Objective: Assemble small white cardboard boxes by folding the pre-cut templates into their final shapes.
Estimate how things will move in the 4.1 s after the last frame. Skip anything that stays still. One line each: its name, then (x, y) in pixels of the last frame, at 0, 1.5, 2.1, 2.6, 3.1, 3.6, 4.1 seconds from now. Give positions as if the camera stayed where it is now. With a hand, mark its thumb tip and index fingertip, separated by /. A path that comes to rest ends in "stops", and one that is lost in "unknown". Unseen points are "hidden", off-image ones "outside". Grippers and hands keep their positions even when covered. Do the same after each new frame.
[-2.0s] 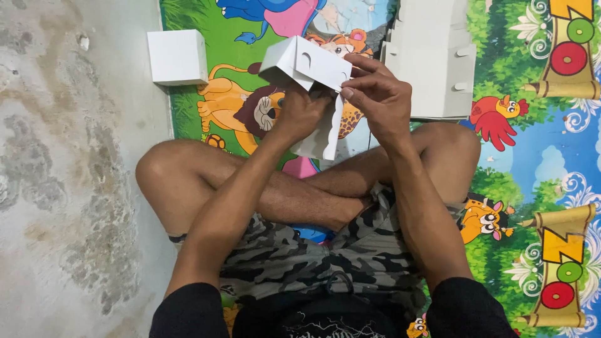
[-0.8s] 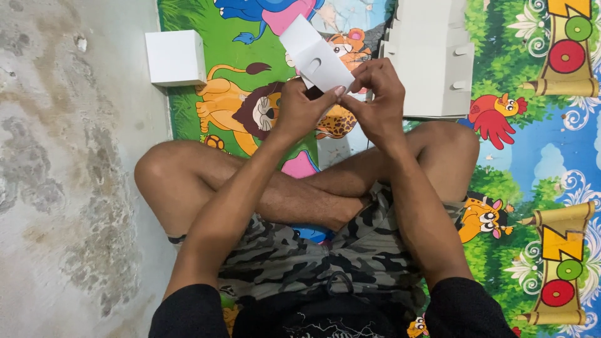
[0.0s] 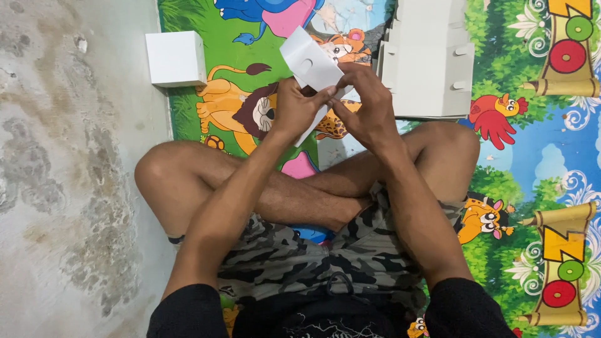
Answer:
white cardboard box with scalloped lid: (316, 70) (325, 89) (325, 88) (326, 87) (325, 85) stops
left hand: (336, 88)/(336, 87) (330, 83)/(319, 101) (340, 86)/(338, 87) (341, 84)/(335, 90) (331, 85)/(334, 78) (331, 83)/(326, 74) (336, 86)/(333, 79)
right hand: (329, 95)/(340, 88) (349, 86)/(344, 77) (346, 79)/(349, 75) (345, 80)/(345, 76) (345, 78)/(347, 73) (341, 84)/(336, 76) (341, 85)/(342, 77)

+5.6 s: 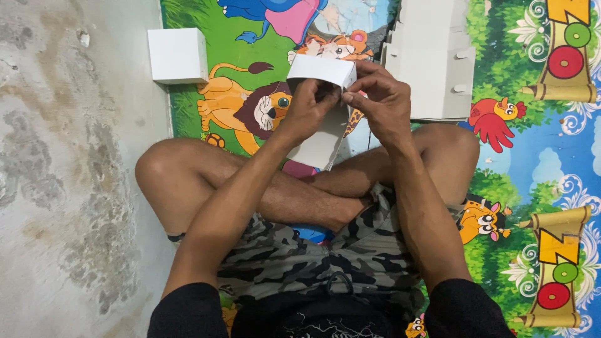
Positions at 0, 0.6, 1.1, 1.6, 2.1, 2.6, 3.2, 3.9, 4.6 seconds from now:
white cardboard box with scalloped lid: (324, 86) (322, 90) (325, 96) (335, 83) (306, 77) (338, 50) (338, 59) (383, 65) (357, 62)
left hand: (342, 88)/(346, 89) (338, 97)/(345, 94) (347, 99)/(350, 94) (352, 99)/(346, 99) (339, 103)/(341, 110) (355, 108)/(353, 92) (305, 65)/(296, 30) (338, 93)/(341, 42) (336, 91)/(326, 43)
right hand: (344, 94)/(349, 88) (340, 104)/(352, 100) (340, 106)/(359, 105) (350, 93)/(364, 102) (378, 74)/(374, 53) (382, 59)/(385, 53) (347, 83)/(365, 68) (405, 60)/(414, 57) (411, 65)/(381, 37)

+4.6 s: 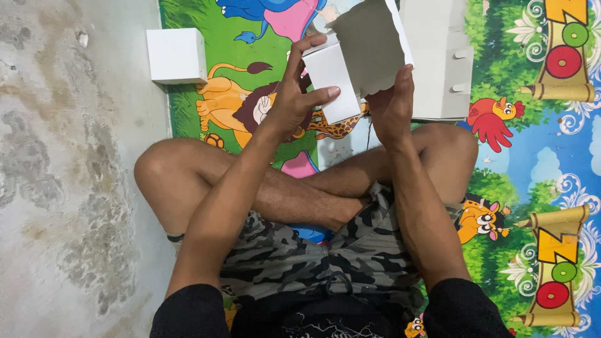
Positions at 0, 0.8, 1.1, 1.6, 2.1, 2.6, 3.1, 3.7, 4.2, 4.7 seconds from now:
white cardboard box with scalloped lid: (355, 62) (341, 65) (349, 57) (349, 57) (338, 59) (329, 59) (333, 73) (331, 58) (341, 68) (328, 75)
left hand: (334, 91)/(324, 43) (329, 74)/(299, 32) (350, 104)/(313, 25) (363, 110)/(355, 59) (349, 92)/(337, 51) (348, 85)/(333, 50) (319, 61)/(311, 41) (307, 64)/(296, 35) (314, 69)/(302, 31) (296, 64)/(287, 27)
right hand: (409, 65)/(379, 37) (362, 88)/(353, 56) (372, 74)/(354, 59) (372, 74)/(359, 57) (360, 79)/(346, 52) (360, 74)/(336, 51) (330, 112)/(331, 79) (346, 75)/(360, 40) (371, 72)/(382, 38) (355, 81)/(370, 44)

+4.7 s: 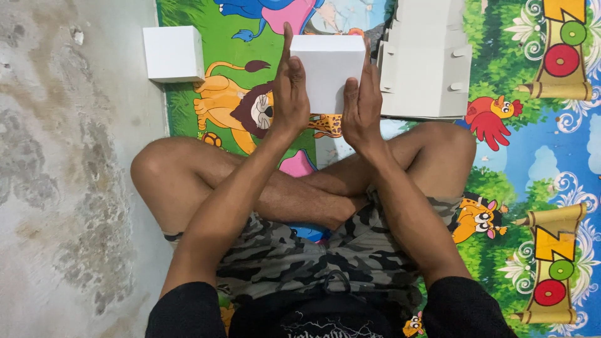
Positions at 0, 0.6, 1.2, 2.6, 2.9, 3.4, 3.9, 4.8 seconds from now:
white cardboard box with scalloped lid: (327, 73) (362, 61) (331, 65) (325, 48) (326, 48) (341, 59) (342, 71) (338, 86)
left hand: (294, 61)/(285, 25) (337, 80)/(326, 42) (310, 61)/(289, 26) (300, 56)/(307, 50) (300, 55)/(319, 64) (321, 70)/(303, 34) (327, 73)/(297, 34) (324, 67)/(326, 38)
right hand: (354, 79)/(368, 41) (402, 59)/(406, 27) (358, 72)/(372, 37) (340, 80)/(362, 44) (342, 81)/(360, 42) (366, 64)/(366, 39) (379, 63)/(379, 39) (372, 67)/(366, 46)

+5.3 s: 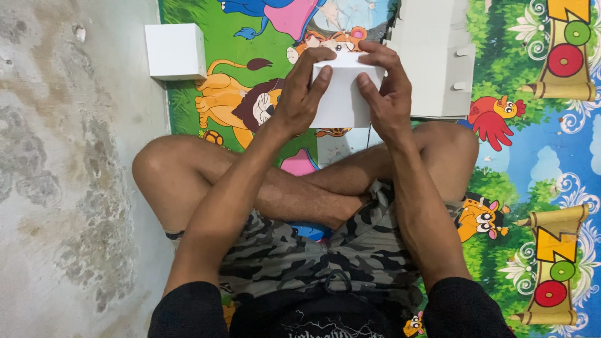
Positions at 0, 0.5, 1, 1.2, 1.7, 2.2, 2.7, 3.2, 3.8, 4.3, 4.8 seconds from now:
white cardboard box with scalloped lid: (344, 89) (319, 62) (330, 64) (349, 54) (287, 27) (174, 41) (163, 47) stops
left hand: (327, 68)/(333, 59) (278, 44)/(288, 43) (307, 51)/(282, 33) (329, 68)/(293, 39) (264, 18)/(253, 9) (145, 47)/(116, 11) (194, 65)/(193, 23) (249, 36)/(231, 5) (315, 104)/(319, 87) stops
right hand: (362, 74)/(362, 63) (323, 113)/(345, 50) (360, 67)/(364, 47) (374, 62)/(385, 64) (364, 60)/(364, 52) (355, 64)/(356, 52) (353, 68)/(356, 54) (385, 72)/(402, 71) (400, 74)/(398, 71) (420, 78)/(415, 66) (395, 71)/(412, 70)

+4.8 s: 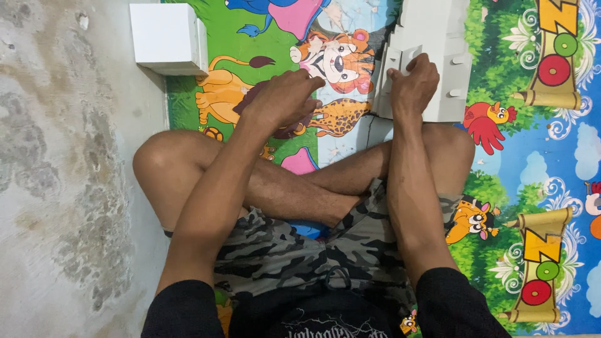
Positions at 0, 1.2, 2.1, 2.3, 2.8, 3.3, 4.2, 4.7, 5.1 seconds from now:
pre-cut cardboard box template: (432, 56) (427, 44) (322, 67) (349, 77) (341, 84) (313, 96) (302, 97) (309, 100) (309, 103)
left hand: (318, 104)/(321, 85) (336, 77)/(331, 48) (309, 45)/(305, 46) (331, 75)/(316, 76) (334, 54)/(321, 61) (335, 56)/(323, 69) (337, 67)/(337, 65) (341, 74)/(341, 74) (347, 78)/(344, 78)
right hand: (394, 71)/(411, 71) (414, 67)/(416, 38) (424, 53)/(420, 46) (382, 69)/(413, 50) (380, 64)/(379, 52) (339, 79)/(343, 77) (342, 77)/(344, 69) (354, 72)/(352, 73) (353, 73)/(351, 73)

